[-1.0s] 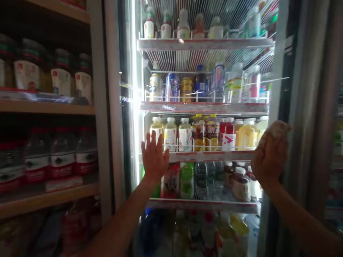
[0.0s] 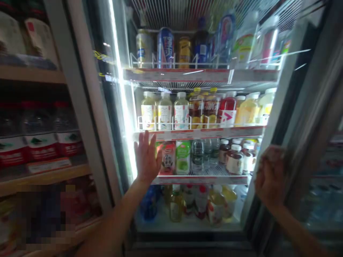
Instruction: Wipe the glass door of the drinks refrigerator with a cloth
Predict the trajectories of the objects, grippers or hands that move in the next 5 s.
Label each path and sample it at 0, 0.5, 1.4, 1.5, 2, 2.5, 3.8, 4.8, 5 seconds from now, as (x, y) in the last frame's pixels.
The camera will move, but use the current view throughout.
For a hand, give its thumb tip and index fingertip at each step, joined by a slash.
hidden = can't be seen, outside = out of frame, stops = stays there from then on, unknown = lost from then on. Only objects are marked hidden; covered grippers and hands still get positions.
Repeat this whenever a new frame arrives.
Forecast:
small beige cloth: (234, 148) (216, 165) (175, 198) (170, 186) (140, 154) (133, 150) (199, 155) (223, 154) (274, 163)
left hand: (160, 150)/(156, 134) (163, 168)/(160, 156) (144, 192)/(148, 178) (140, 194)/(143, 179) (126, 194)/(125, 179) (120, 187)/(114, 172) (170, 169)/(170, 155) (179, 165)/(177, 152) (179, 165)/(177, 153)

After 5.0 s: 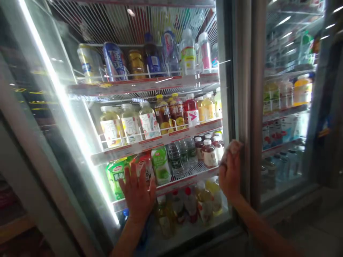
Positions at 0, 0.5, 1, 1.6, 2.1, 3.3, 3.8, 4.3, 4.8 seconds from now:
small beige cloth: (233, 150) (217, 153) (194, 148) (188, 137) (210, 126) (164, 136) (152, 126) (168, 112) (182, 105)
left hand: (153, 178)/(145, 166) (154, 179)/(145, 168) (154, 180)/(146, 169) (153, 182)/(146, 171) (139, 168)/(126, 155) (118, 168)/(101, 154) (117, 171)/(102, 158) (101, 174)/(79, 161) (93, 175)/(65, 162)
right hand: (220, 167)/(225, 154) (208, 171)/(212, 158) (196, 165)/(198, 151) (198, 149)/(194, 136) (204, 143)/(204, 129) (183, 144)/(174, 132) (164, 142)/(154, 128) (166, 135)/(161, 119) (173, 130)/(172, 113)

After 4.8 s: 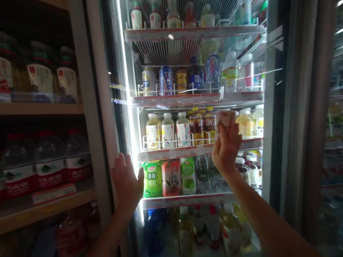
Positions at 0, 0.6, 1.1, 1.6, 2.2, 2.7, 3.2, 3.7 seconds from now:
small beige cloth: (226, 119) (186, 120) (162, 110) (174, 107) (206, 117) (192, 128) (178, 125) (168, 130)
left hand: (140, 169)/(126, 155) (206, 136)/(199, 119) (175, 124)/(168, 106) (181, 125)/(180, 107) (210, 133)/(214, 117) (187, 141)/(195, 125) (173, 139)/(180, 124) (170, 144)/(173, 128)
right hand: (212, 141)/(215, 126) (214, 151)/(208, 138) (226, 134)/(229, 118) (227, 134)/(230, 118) (229, 135)/(230, 119) stops

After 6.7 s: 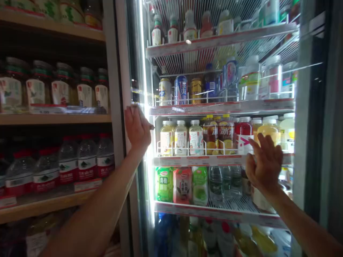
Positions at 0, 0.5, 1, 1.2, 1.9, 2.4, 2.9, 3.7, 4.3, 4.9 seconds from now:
small beige cloth: hidden (137, 94) (167, 91) (186, 101) (194, 96) (196, 103) (251, 86) (316, 45) (209, 72) (268, 153)
right hand: (247, 154)/(249, 138) (248, 155)/(249, 138) (248, 155)/(250, 139) (248, 155)/(249, 139) (248, 156)/(252, 139) (184, 119)/(185, 109) (248, 106)/(250, 88) (279, 66)/(289, 45) (216, 92)/(211, 74) (275, 156)/(270, 137)

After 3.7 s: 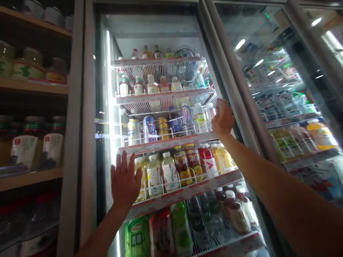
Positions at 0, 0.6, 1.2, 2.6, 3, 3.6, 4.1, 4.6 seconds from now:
small beige cloth: (221, 106) (167, 120) (223, 177) outside outside outside outside outside
left hand: (139, 169)/(132, 153) (138, 169)/(133, 153) (147, 206)/(143, 191) outside outside outside outside outside
right hand: (209, 115)/(211, 104) (176, 133)/(169, 121) (228, 178)/(219, 163) outside outside outside outside outside

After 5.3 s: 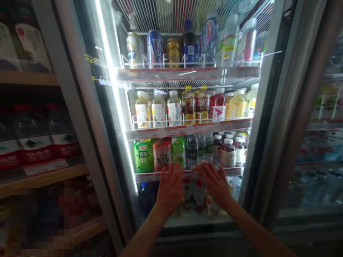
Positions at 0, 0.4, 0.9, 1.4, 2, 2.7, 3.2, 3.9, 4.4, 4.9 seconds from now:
small beige cloth: (200, 168) (226, 170) (260, 154) (249, 134) (207, 139) (200, 139) (211, 135) (191, 133) (206, 117) (177, 123)
left hand: (180, 180)/(183, 165) (187, 180)/(190, 166) (184, 175)/(187, 161) (167, 167)/(163, 154) (168, 166)/(162, 154) (168, 167)/(162, 154) (166, 167)/(161, 154) (161, 158)/(154, 144) (152, 155)/(144, 141) (144, 146)/(135, 131)
right hand: (208, 169)/(201, 159) (228, 169)/(228, 158) (247, 166)/(259, 156) (230, 149)/(242, 137) (214, 149)/(216, 137) (213, 148)/(216, 136) (215, 145)/(219, 133) (201, 141)/(198, 128) (194, 137)/(196, 121) (179, 140)/(178, 125)

